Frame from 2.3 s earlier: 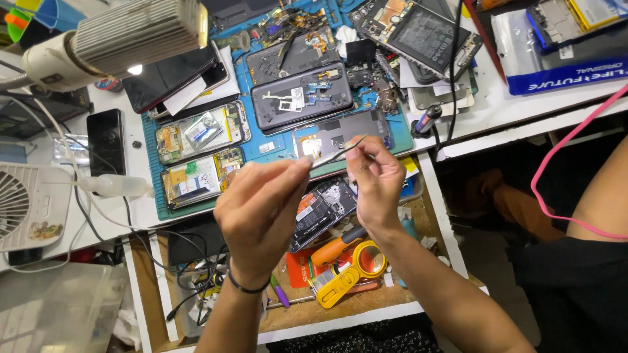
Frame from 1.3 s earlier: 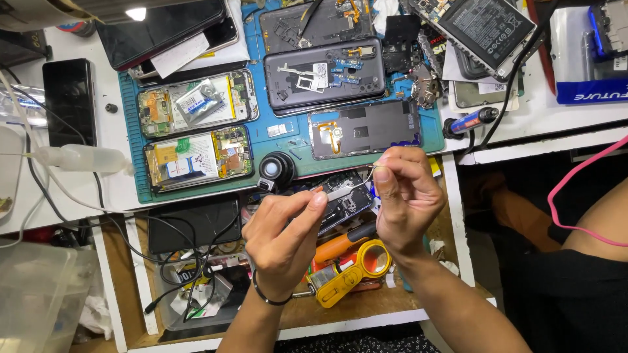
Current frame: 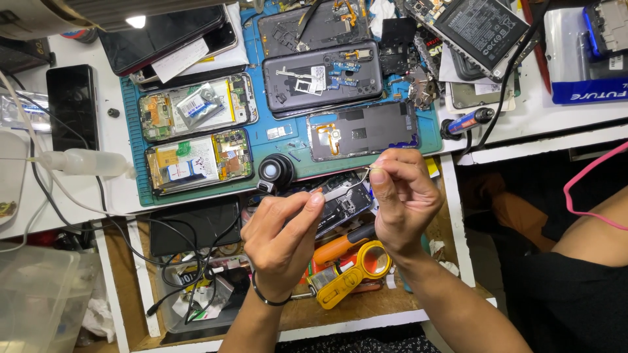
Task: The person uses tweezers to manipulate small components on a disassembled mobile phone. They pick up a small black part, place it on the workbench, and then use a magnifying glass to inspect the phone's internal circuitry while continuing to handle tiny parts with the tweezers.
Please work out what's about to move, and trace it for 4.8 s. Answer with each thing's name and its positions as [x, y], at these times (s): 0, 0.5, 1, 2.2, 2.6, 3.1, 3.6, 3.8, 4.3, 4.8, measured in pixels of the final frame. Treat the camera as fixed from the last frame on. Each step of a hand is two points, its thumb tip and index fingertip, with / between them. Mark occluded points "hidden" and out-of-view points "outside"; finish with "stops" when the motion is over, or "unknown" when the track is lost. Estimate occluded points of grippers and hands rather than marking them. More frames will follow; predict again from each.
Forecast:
curved metal tweezers: [326, 197] [326, 197] [326, 197] [339, 186] hidden hidden hidden hidden [373, 183] [334, 204]
tiny black phone part: [372, 167] [371, 167] [369, 168] [379, 152] hidden hidden hidden hidden [400, 149] [382, 168]
left hand: [320, 200]/[319, 196] [320, 200]/[319, 196] [318, 201]/[320, 198] [328, 197]/[333, 188] [419, 136]/[443, 151] [434, 112]/[441, 139] [438, 107]/[441, 135] [421, 113]/[440, 136] [363, 192]/[375, 189] [328, 205]/[335, 209]
right hand: [376, 171]/[377, 173] [376, 172]/[377, 173] [376, 173]/[376, 173] [378, 159]/[375, 160] [372, 163]/[375, 167] [377, 163]/[384, 177] [375, 166]/[387, 190] [373, 163]/[371, 164] [398, 154]/[392, 154] [387, 169]/[387, 166]

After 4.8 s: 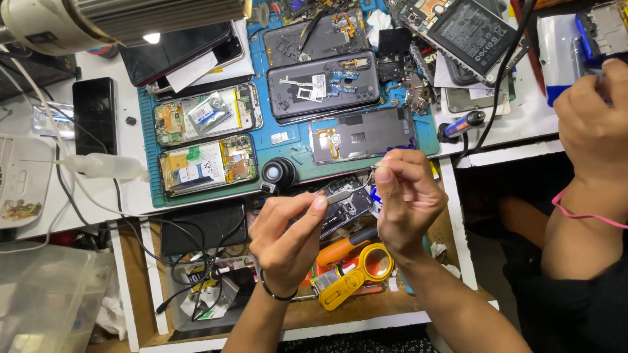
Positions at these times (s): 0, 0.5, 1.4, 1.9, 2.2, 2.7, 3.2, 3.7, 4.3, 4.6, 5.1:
curved metal tweezers: [329, 199] [330, 197] [330, 196] [327, 195] [322, 186] [322, 186] [322, 187] [306, 215] [296, 204] [267, 175] [289, 205]
left hand: [323, 201]/[329, 203] [324, 199]/[330, 199] [323, 199]/[329, 199] [319, 199]/[321, 197] [314, 189]/[317, 185] [315, 187]/[320, 188] [314, 187]/[320, 189] [305, 214]/[320, 205] [329, 196]/[329, 186] [313, 166]/[304, 157] [340, 182]/[325, 179]

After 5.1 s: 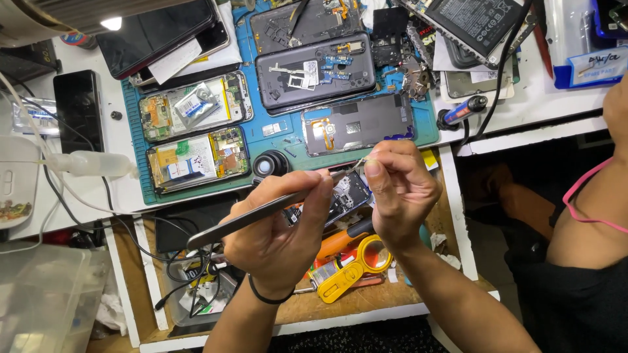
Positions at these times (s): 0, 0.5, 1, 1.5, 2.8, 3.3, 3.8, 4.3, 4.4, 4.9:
curved metal tweezers: [273, 207] [277, 208] [277, 210] [277, 211] [247, 221] [254, 229] [281, 222] stops
left hand: [327, 180]/[310, 178] [332, 182]/[316, 182] [331, 183]/[317, 182] [331, 183]/[317, 184] [303, 198]/[279, 193] [310, 203]/[287, 202] [335, 194]/[316, 190] stops

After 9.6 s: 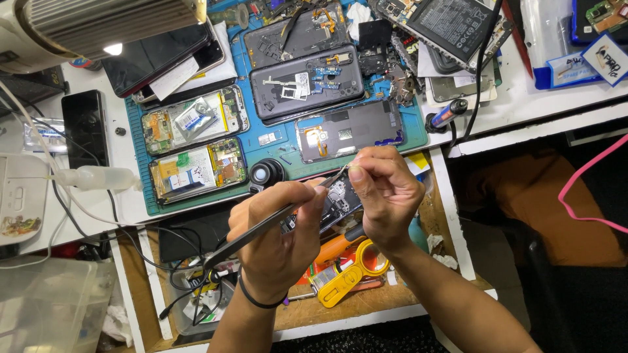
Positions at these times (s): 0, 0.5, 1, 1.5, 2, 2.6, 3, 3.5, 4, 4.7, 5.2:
curved metal tweezers: [272, 221] [273, 220] [274, 220] [274, 224] [271, 225] [235, 261] [232, 276] [169, 315] [305, 271] [289, 253] [317, 215]
tiny black phone part: [349, 164] [349, 164] [350, 164] [349, 164] [348, 164] [359, 151] [356, 149] [376, 145] [392, 136] [401, 140] [435, 143]
left hand: [320, 194]/[304, 190] [321, 193]/[306, 190] [321, 195]/[307, 191] [322, 196]/[309, 194] [319, 198]/[304, 195] [284, 231]/[256, 233] [251, 257]/[240, 243] [211, 330]/[223, 323] [304, 281]/[304, 275] [283, 270]/[286, 252] [353, 166]/[355, 168]
right hand: [354, 170]/[354, 168] [355, 170]/[354, 169] [355, 170]/[355, 169] [354, 171]/[354, 170] [354, 171]/[353, 170] [366, 157]/[362, 157] [363, 155]/[360, 152] [386, 148]/[380, 146] [402, 141]/[393, 139] [410, 148]/[403, 145] [440, 151]/[436, 146]

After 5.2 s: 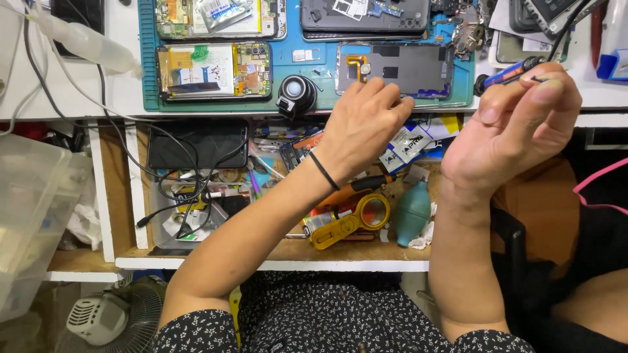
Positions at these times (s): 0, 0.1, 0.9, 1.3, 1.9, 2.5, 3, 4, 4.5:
curved metal tweezers: [344, 152] [351, 145] [412, 94] [370, 99] [370, 99] [370, 99] hidden hidden hidden
tiny black phone part: [538, 79] [533, 80] [488, 82] [554, 75] [396, 94] [352, 104] [289, 94] stops
black magnifying loupe with silver rim: [296, 96] [296, 96] [296, 96] [296, 96] [301, 99] [208, 102] [227, 116] [215, 115] [213, 115]
left hand: [397, 107]/[398, 110] [390, 102]/[392, 107] [385, 94]/[388, 98] [382, 106]/[387, 79] [315, 115]/[299, 65] [215, 114]/[180, 83] [235, 132]/[194, 99] [223, 131]/[183, 99] [222, 129]/[180, 98]
right hand: [548, 86]/[530, 87] [544, 86]/[526, 87] [499, 87]/[488, 86] [559, 82]/[537, 86] [402, 96]/[400, 97] [354, 104]/[355, 107] [290, 92]/[294, 92] [293, 94]/[298, 94] [293, 96]/[299, 95]

